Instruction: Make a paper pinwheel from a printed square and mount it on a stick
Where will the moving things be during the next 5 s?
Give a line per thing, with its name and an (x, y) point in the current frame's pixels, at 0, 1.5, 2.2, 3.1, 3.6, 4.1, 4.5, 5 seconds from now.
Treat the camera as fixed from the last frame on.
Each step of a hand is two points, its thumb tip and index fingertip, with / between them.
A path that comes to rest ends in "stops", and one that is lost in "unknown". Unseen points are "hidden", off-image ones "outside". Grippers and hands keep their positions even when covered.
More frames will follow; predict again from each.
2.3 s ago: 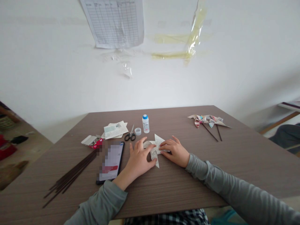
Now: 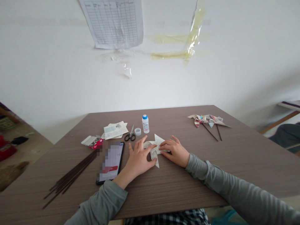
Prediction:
left hand: (153, 160)/(156, 148) (153, 160)/(156, 149) (153, 159)/(156, 150) (154, 159)/(156, 149) (153, 158)/(157, 150) (153, 159)/(156, 150) (151, 156)/(153, 145) (144, 150)/(147, 141)
right hand: (160, 152)/(157, 152) (161, 152)/(157, 152) (160, 151)/(157, 152) (161, 152)/(156, 152) (161, 152)/(156, 150) (160, 152)/(156, 151) (160, 151)/(157, 150) (166, 149)/(160, 148)

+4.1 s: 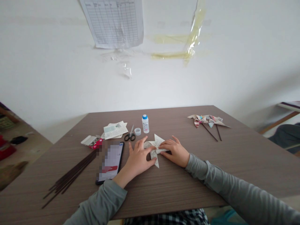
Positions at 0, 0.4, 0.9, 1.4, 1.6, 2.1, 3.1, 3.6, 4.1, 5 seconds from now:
glue bottle with blue top: (145, 124) (145, 124) (145, 124) (145, 124) (145, 124) (145, 124) (147, 122) (168, 130) (163, 134) (160, 137)
left hand: (153, 159)/(156, 150) (151, 156)/(153, 145) (144, 150)/(147, 141) (149, 151)/(150, 145) (149, 151)/(150, 144) (149, 156)/(150, 144) (148, 156)/(150, 146) (151, 157)/(153, 148) (153, 158)/(155, 148) (154, 159)/(155, 149)
right hand: (160, 151)/(156, 151) (160, 151)/(157, 150) (166, 148)/(160, 148) (163, 150)/(157, 149) (163, 150)/(158, 149) (154, 128)/(150, 126) (152, 125)/(142, 122) (167, 130)/(162, 124) (156, 140)/(163, 141) (155, 143)/(161, 143)

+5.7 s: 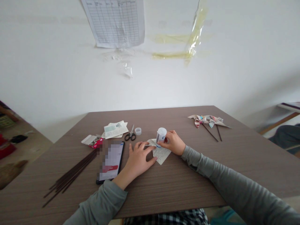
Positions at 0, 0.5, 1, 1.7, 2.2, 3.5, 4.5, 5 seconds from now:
cream printed paper pinwheel: (160, 149) (160, 148) (160, 148) (159, 149) (152, 151) (154, 149) (156, 147) (156, 147)
glue bottle with blue top: (161, 137) (169, 129) (169, 129) (167, 128) (159, 126) (147, 123) stops
left hand: (155, 158)/(156, 149) (154, 158)/(156, 149) (154, 159)/(156, 148) (151, 159)/(154, 148) (143, 160)/(147, 149) (147, 159)/(150, 149) (151, 154)/(155, 146) (151, 154)/(154, 147)
right hand: (157, 143)/(162, 143) (161, 134)/(161, 130) unknown

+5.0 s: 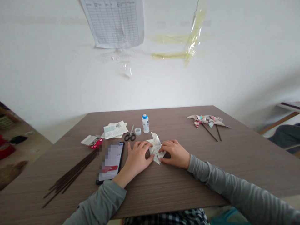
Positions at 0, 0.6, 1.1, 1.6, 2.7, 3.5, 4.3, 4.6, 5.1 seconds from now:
right hand: (159, 160)/(158, 154) (162, 150)/(158, 152) (159, 149)/(159, 148) (160, 148)/(158, 150) (159, 151)/(158, 150) stops

